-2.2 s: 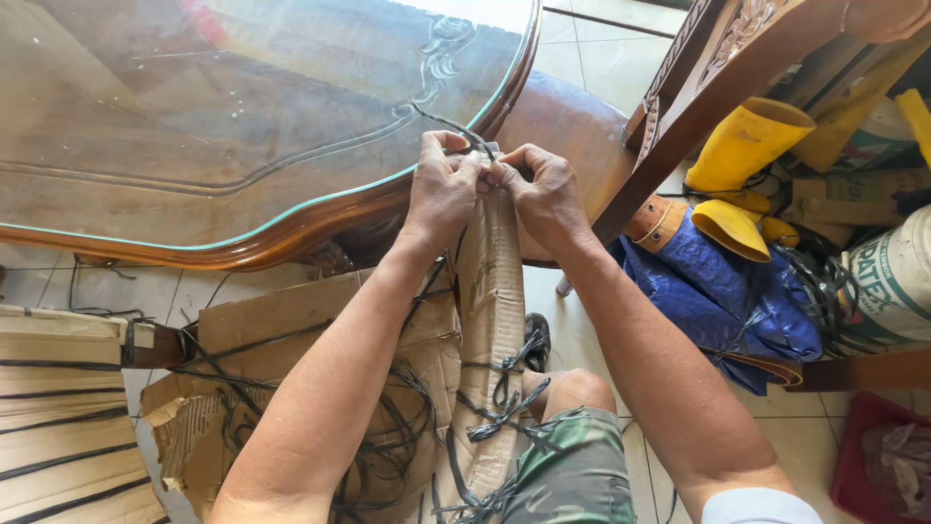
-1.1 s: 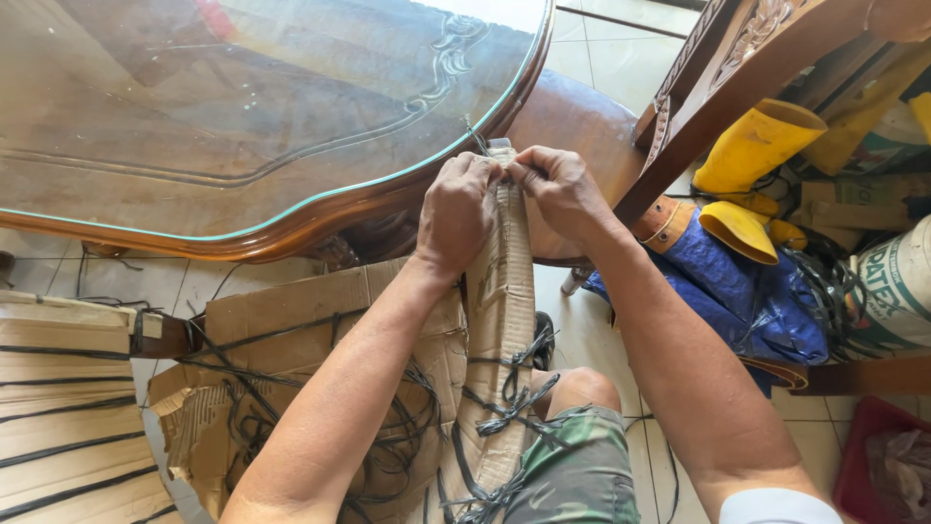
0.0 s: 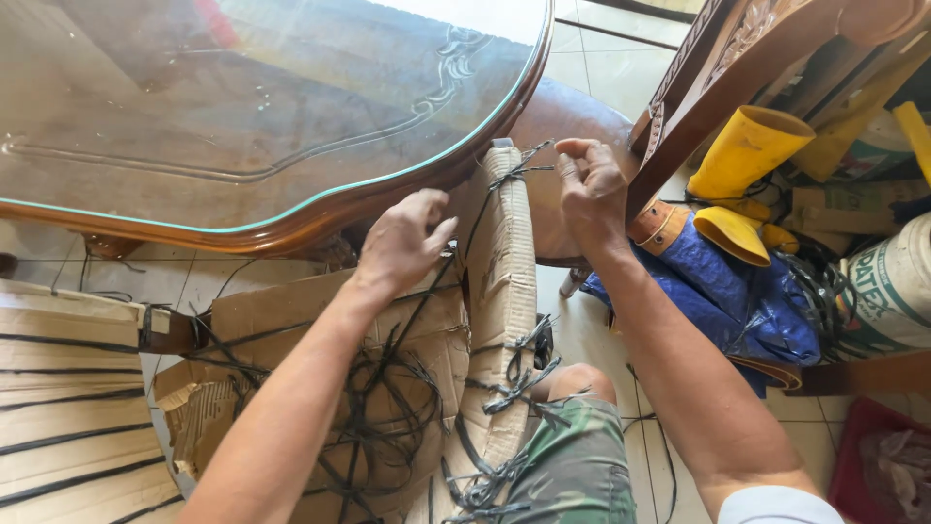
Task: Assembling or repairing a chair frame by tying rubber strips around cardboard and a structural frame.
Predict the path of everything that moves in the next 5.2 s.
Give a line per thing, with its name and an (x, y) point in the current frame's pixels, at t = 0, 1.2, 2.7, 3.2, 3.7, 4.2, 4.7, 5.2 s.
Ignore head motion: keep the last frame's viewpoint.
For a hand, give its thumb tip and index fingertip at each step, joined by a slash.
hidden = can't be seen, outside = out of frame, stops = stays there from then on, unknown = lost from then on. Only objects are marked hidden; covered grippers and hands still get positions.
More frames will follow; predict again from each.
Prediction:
black tying strip: (512, 173) (491, 154) stops
black tying strip: hidden hidden hidden (198, 390) (227, 352) (153, 337) (110, 347) (32, 363)
left hand: (451, 227)/(445, 203) (181, 349)/(171, 344) (127, 341)/(145, 336) (150, 345)/(187, 375) (201, 323)/(216, 310) (149, 323)/(156, 303) (93, 308)/(87, 292) outside
right hand: (561, 157)/(555, 148) (303, 323)/(324, 315) (308, 456)/(327, 437) (229, 387)/(215, 386) (259, 396)/(267, 388) (159, 329)/(128, 254) (216, 292)/(226, 288) (231, 248)/(238, 247)

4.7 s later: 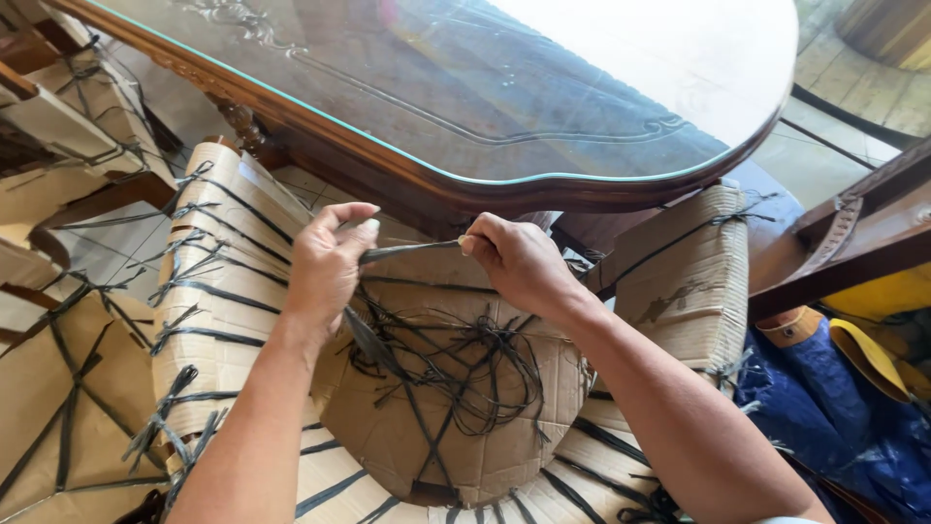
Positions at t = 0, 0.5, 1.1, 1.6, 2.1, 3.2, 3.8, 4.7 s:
black tying strip: (371, 256) (317, 245) (436, 260) (435, 254) (450, 227) (735, 368) (600, 324) (574, 327)
left hand: (373, 221)/(370, 207) (268, 203)/(285, 211) (418, 250)/(414, 248) (446, 263)/(448, 266) (416, 229)/(424, 248) (417, 282)/(416, 296) (493, 310)/(485, 316) (539, 305)/(538, 311)
right hand: (467, 244)/(467, 245) (491, 216)/(490, 216) (459, 234)/(473, 261) (443, 262)/(439, 216) (486, 212)/(470, 235) outside (606, 341)/(596, 339) (583, 338)/(575, 339)

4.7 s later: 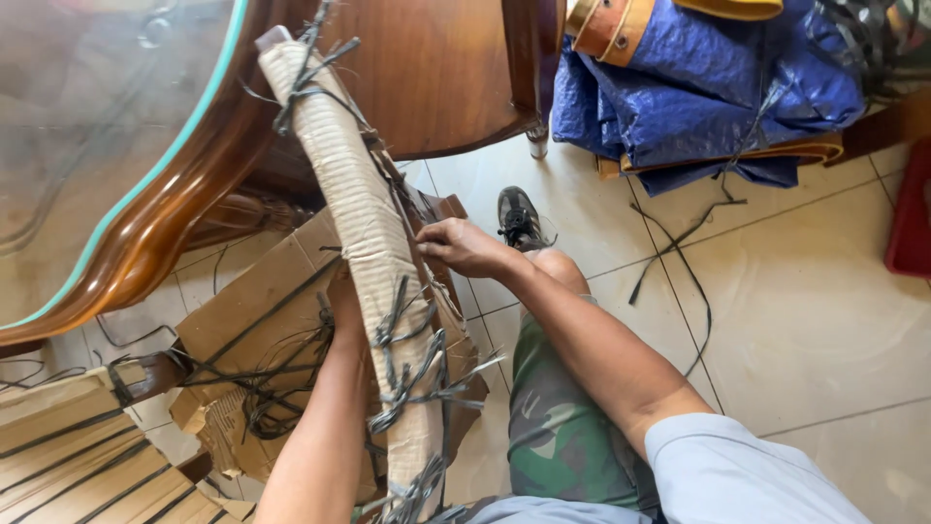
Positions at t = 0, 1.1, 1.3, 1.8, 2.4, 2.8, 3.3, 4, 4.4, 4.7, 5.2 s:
black tying strip: (412, 240) (290, 213) (257, 198) (224, 195) (249, 194) (258, 187) (265, 186) (248, 201) (265, 207) (272, 217) (263, 221)
left hand: (361, 248)/(367, 253) (323, 207)/(332, 185) (295, 197)/(330, 203) (251, 179)/(301, 210) (262, 168)/(295, 190) (248, 171)/(281, 157) (265, 171)/(298, 188) (232, 197)/(270, 215) (225, 195)/(266, 210) (260, 193)/(278, 189) (249, 193)/(274, 213)
right hand: (421, 254)/(416, 258) (223, 206)/(250, 202) (197, 174)/(218, 169) (203, 174)/(228, 156) (210, 163)/(231, 172) (211, 130)/(230, 145) (210, 85)/(219, 105) (275, 206)/(232, 170) (278, 210)/(285, 208) (274, 217)/(285, 224) (275, 243)/(239, 213)

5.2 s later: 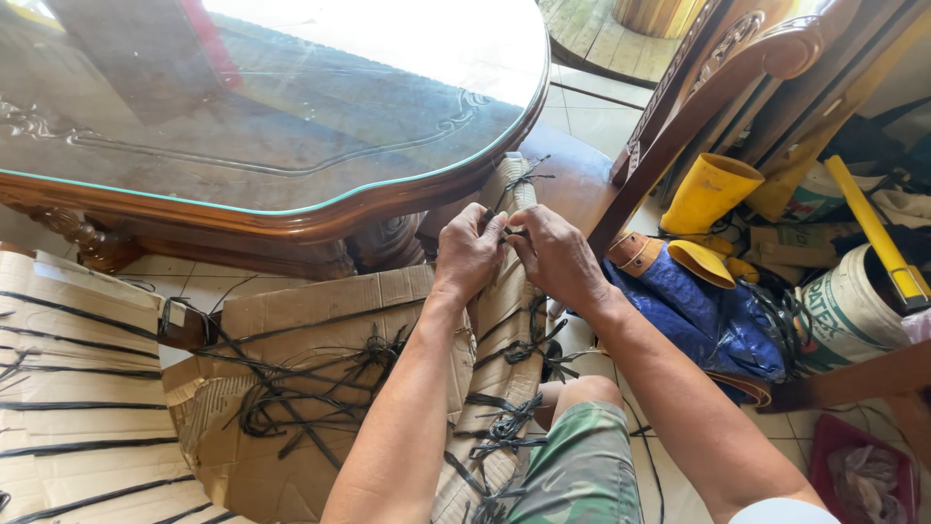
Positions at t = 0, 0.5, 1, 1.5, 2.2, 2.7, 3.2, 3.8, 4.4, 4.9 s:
black tying strip: (508, 230) (494, 244) (508, 230) (514, 230) (523, 235) (527, 240) (526, 227) (520, 225) (511, 229) (515, 222)
left hand: (506, 217)/(504, 232) (490, 217)/(485, 219) (531, 251)/(517, 244) (517, 226)/(514, 253) (492, 233)/(494, 250) (521, 227)/(527, 238) (530, 236)/(533, 232) (524, 235)/(527, 233) (510, 218)/(503, 210) (509, 237)/(497, 194)
right hand: (512, 239)/(513, 219) (506, 244)/(511, 247) (513, 218)/(508, 234) (518, 219)/(514, 232) (551, 236)/(549, 251) (560, 241)/(553, 260) (528, 221)/(531, 233) (527, 215)/(521, 219) (514, 232)/(514, 230) (517, 225)/(517, 221)

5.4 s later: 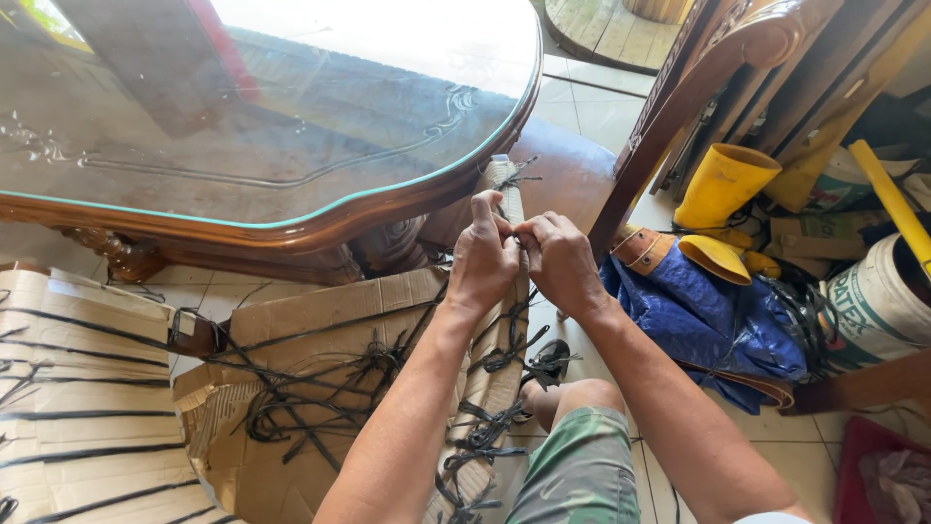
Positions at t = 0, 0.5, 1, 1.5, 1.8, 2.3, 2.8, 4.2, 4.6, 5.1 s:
black tying strip: (515, 236) (514, 235) (517, 230) (518, 239) (519, 237) (525, 207) stops
black tying strip: hidden hidden hidden hidden hidden hidden hidden hidden (207, 344) (172, 284)
left hand: (508, 243)/(498, 197) (512, 239)/(509, 240) (515, 245)/(511, 236) (498, 248)/(494, 248) (500, 248)/(491, 251) (356, 273)/(344, 261) (213, 307)/(211, 317) (148, 297)/(143, 290) (161, 292)/(127, 273) (147, 296)/(168, 311)
right hand: (520, 236)/(515, 231) (520, 231)/(516, 241) (517, 230)/(515, 235) (531, 230)/(530, 240) (534, 235)/(528, 247) (560, 190)/(562, 179) (267, 319)/(260, 319) (236, 340)/(233, 344) (172, 299)/(165, 314) (232, 185)/(242, 193)

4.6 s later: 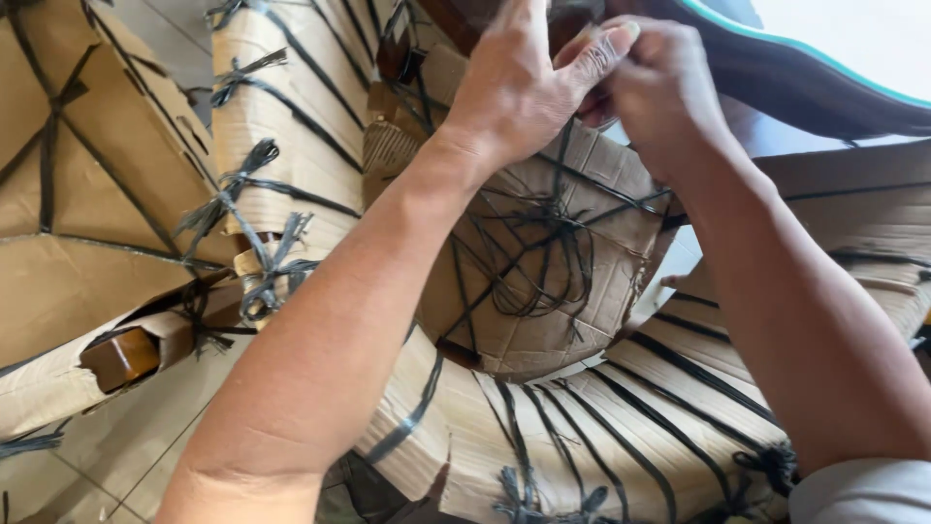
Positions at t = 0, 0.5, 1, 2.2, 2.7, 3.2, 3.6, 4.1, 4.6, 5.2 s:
black tying strip: (566, 146) (642, 45) (643, 54) (627, 42) (597, 58) (652, 103) (677, 92) (858, 188) (837, 347) (744, 313)
left hand: (627, 44)/outside (639, 40)/(620, 80) (612, 55)/(600, 84) (626, 31)/(604, 71) (601, 47)/(585, 84) (642, 108)/(633, 126) (639, 88)/(622, 113) (648, 145)/(621, 162) (601, 185)/(579, 177) (563, 229)/(550, 201)
right hand: (585, 55)/(566, 68) outside/(834, 5) outside/(840, 30) (849, 54)/(838, 66) (804, 32)/(815, 77) (668, 111)/(679, 111) (732, 90)/(728, 102) outside outside (815, 359)/(803, 356)

